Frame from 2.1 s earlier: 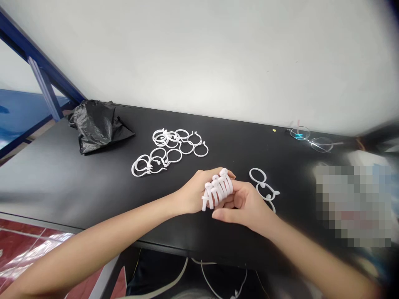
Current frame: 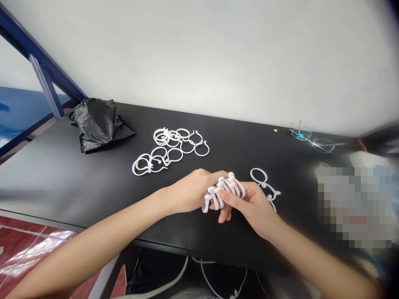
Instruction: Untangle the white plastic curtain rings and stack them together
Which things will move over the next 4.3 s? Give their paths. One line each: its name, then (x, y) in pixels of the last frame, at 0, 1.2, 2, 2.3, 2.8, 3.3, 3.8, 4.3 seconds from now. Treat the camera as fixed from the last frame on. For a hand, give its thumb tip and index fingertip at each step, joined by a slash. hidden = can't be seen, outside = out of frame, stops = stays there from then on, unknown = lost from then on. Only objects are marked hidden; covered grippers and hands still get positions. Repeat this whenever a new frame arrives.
stack of white plastic curtain rings: (223, 191) (218, 193) (219, 197) (219, 198) (216, 190) (215, 194) stops
left hand: (224, 199)/(227, 192) (224, 198)/(230, 193) (220, 201)/(240, 182) (221, 197)/(232, 190) (215, 186)/(219, 186) (222, 185)/(217, 190) (224, 189)/(218, 192) (221, 183)/(223, 182)
right hand: (218, 193)/(216, 207) (226, 201)/(217, 211) (224, 187)/(220, 212) (225, 184)/(221, 213) (228, 183)/(226, 201) (221, 198)/(229, 203) (222, 198)/(230, 210) (220, 196)/(229, 216)

